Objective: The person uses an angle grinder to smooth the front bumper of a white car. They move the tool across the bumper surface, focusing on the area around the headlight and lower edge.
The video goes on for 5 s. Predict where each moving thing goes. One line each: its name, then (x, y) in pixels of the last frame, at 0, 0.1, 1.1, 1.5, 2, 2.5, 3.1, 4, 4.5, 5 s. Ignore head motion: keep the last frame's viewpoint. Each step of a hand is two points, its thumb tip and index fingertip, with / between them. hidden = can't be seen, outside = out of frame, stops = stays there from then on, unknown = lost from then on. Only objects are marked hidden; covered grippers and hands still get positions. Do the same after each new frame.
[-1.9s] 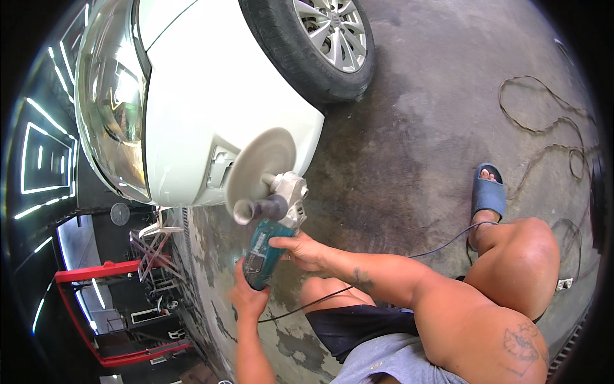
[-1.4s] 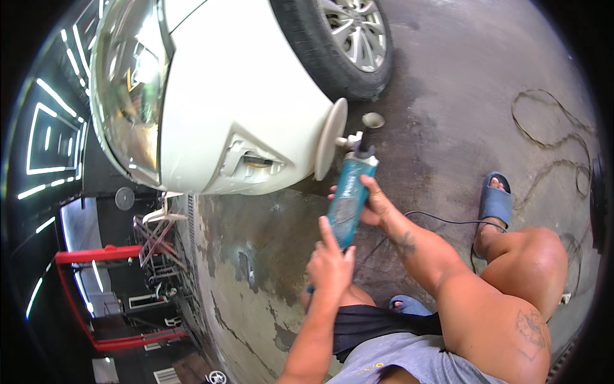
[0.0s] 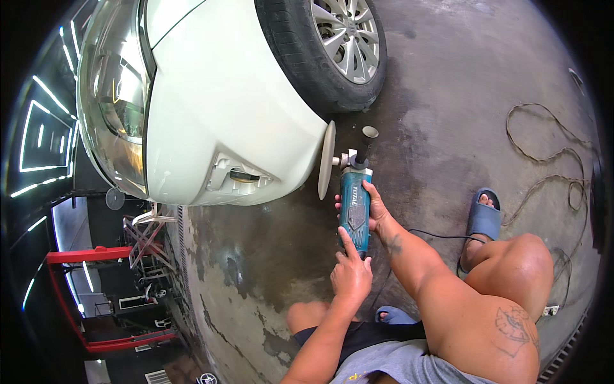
teal angle grinder with polishing pad: (355, 187) (350, 193) (349, 189) (320, 232) (347, 191) (323, 186) (331, 187) (315, 199) (284, 127) (273, 34)
left hand: (369, 260)/(337, 229) (362, 270)/(331, 238) (356, 262)/(323, 231) (314, 302)/(289, 269) (352, 267)/(319, 234) (331, 271)/(292, 237) (325, 272)/(290, 237) (310, 283)/(276, 251) (313, 228)/(267, 208) (317, 148)/(256, 133)
right hand: (364, 180)/(340, 189) (361, 188)/(335, 197) (356, 180)/(340, 190) (329, 227)/(308, 235) (352, 182)/(343, 185) (322, 184)/(330, 167) (329, 179)/(332, 173) (314, 197)/(320, 186) (266, 131)/(303, 99) (245, 18)/(292, 22)

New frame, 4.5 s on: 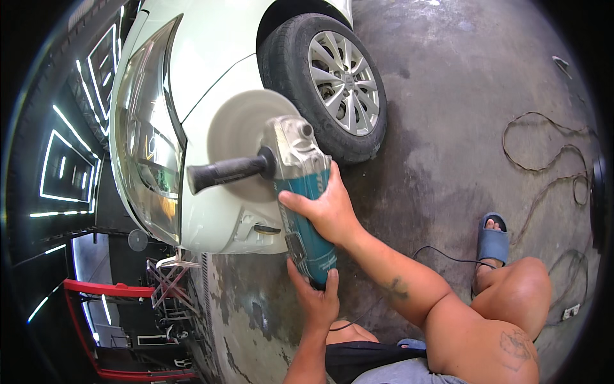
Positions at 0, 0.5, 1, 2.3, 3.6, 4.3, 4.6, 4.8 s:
teal angle grinder with polishing pad: (297, 187) (279, 110) (263, 194) (244, 225) (299, 205) (307, 249) (301, 260) (270, 264)
left hand: (329, 271)/(288, 256) (324, 206)/(275, 194) (317, 278)/(280, 266) (321, 292)/(298, 281) (336, 282)/(293, 269) (302, 319)/(275, 293) (296, 327)/(268, 301) (276, 331)/(246, 308)
right hand: (282, 196)/(311, 163) (255, 102)/(294, 92) (246, 217)/(285, 166) (233, 257)/(268, 186) (281, 220)/(314, 178) (302, 253)/(321, 234) (297, 266)/(315, 245) (270, 286)/(283, 250)

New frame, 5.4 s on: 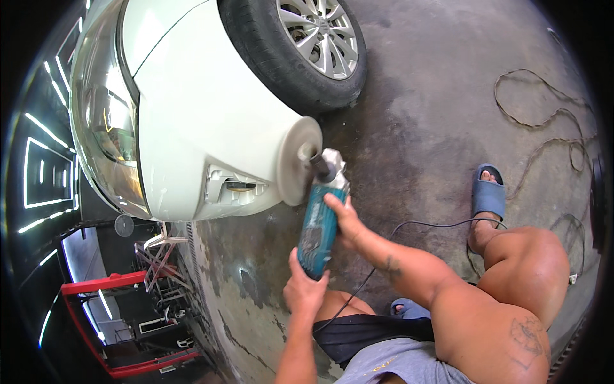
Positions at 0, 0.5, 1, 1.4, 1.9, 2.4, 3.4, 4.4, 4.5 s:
teal angle grinder with polishing pad: (322, 200) (330, 218) (350, 184) (327, 168) (273, 78) (247, 114) (260, 107) (268, 184) (267, 190)
left hand: (326, 274)/(292, 249) (338, 292)/(304, 267) (369, 258)/(331, 237) (348, 256)/(308, 232) (331, 192)/(275, 167) (324, 209)/(267, 191) (311, 213)/(259, 182) (300, 253)/(263, 222) (299, 254)/(263, 224)
right hand: (327, 195)/(330, 188) (340, 208)/(318, 222) (356, 173)/(341, 185) (327, 164)/(334, 150) (248, 63)/(282, 52) (211, 113)/(251, 74) (264, 99)/(274, 70) (249, 225)/(268, 172) (248, 234)/(265, 182)

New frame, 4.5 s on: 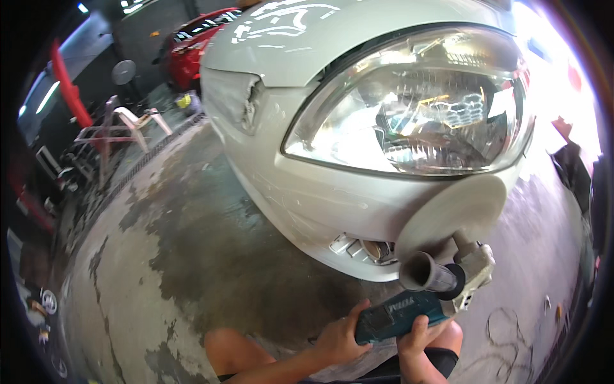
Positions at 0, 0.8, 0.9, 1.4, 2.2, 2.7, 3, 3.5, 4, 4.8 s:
teal angle grinder with polishing pad: (434, 296) (296, 243) (313, 248) (321, 260) (361, 273) (447, 272) (437, 279) (317, 272) (262, 239) (287, 262)
left hand: (371, 343)/(362, 298) (306, 299)/(313, 270) (305, 299)/(313, 272) (312, 305)/(315, 281) (322, 335)/(312, 304) (375, 357)/(375, 304) (404, 340)/(400, 277) (329, 315)/(331, 285) (266, 266)/(276, 242) (291, 301)/(314, 275)
right hand: (420, 322)/(438, 290) (257, 263)/(310, 251) (267, 269)/(322, 263) (277, 284)/(335, 275) (320, 324)/(377, 292) (396, 328)/(432, 290) (381, 324)/(419, 290) (315, 309)/(347, 284) (278, 301)/(302, 258) (287, 365)/(358, 304)

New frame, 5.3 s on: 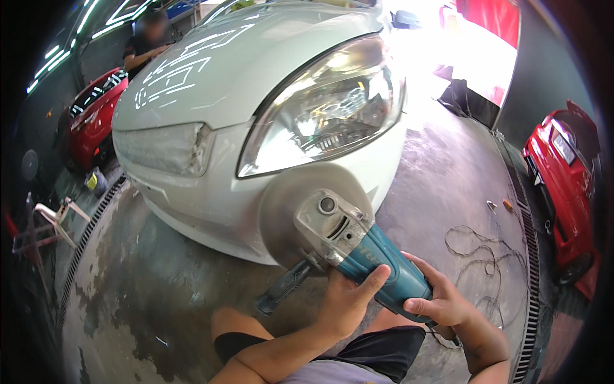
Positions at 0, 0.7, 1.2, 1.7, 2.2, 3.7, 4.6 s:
teal angle grinder with polishing pad: (353, 245) (439, 188) (437, 184) (442, 179) (396, 225) (331, 256) (315, 272)
left hand: (383, 267)/(375, 248) (463, 196)/(455, 200) (460, 195)/(450, 198) (464, 190)/(450, 189) (421, 237)/(403, 228) (364, 274)/(351, 258) (348, 288)/(334, 272)
right hand: (403, 308)/(403, 257) (467, 235)/(451, 217) (470, 232)/(451, 217) (471, 223)/(449, 211) (430, 267)/(409, 235) (357, 288)/(347, 257) (339, 293)/(343, 263)

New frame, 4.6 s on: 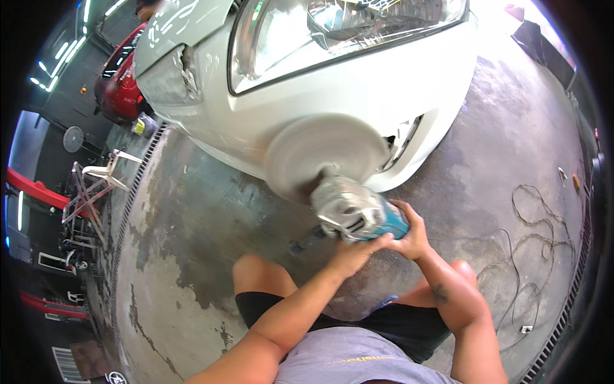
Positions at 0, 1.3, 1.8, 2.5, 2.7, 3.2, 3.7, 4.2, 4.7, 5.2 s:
teal angle grinder with polishing pad: (353, 209) (367, 212) (278, 208) (261, 179) (244, 174) (239, 165) (234, 153) (256, 136) (255, 152) (185, 186)
left hand: (388, 238)/(377, 212) (392, 229)/(389, 209) (296, 224)/(291, 202) (277, 201)/(276, 171) (253, 195)/(251, 164) (241, 193)/(239, 162) (227, 181)/(247, 149) (246, 161)/(309, 127) (256, 174)/(304, 142) (177, 186)/(215, 169)
right hand: (378, 241)/(390, 202) (396, 241)/(411, 200) (308, 241)/(332, 193) (318, 255)/(338, 183) (288, 249)/(311, 183) (280, 258)/(314, 183) (284, 274)/(329, 181) (357, 353)/(443, 170) (348, 343)/(406, 171) (247, 295)/(240, 194)

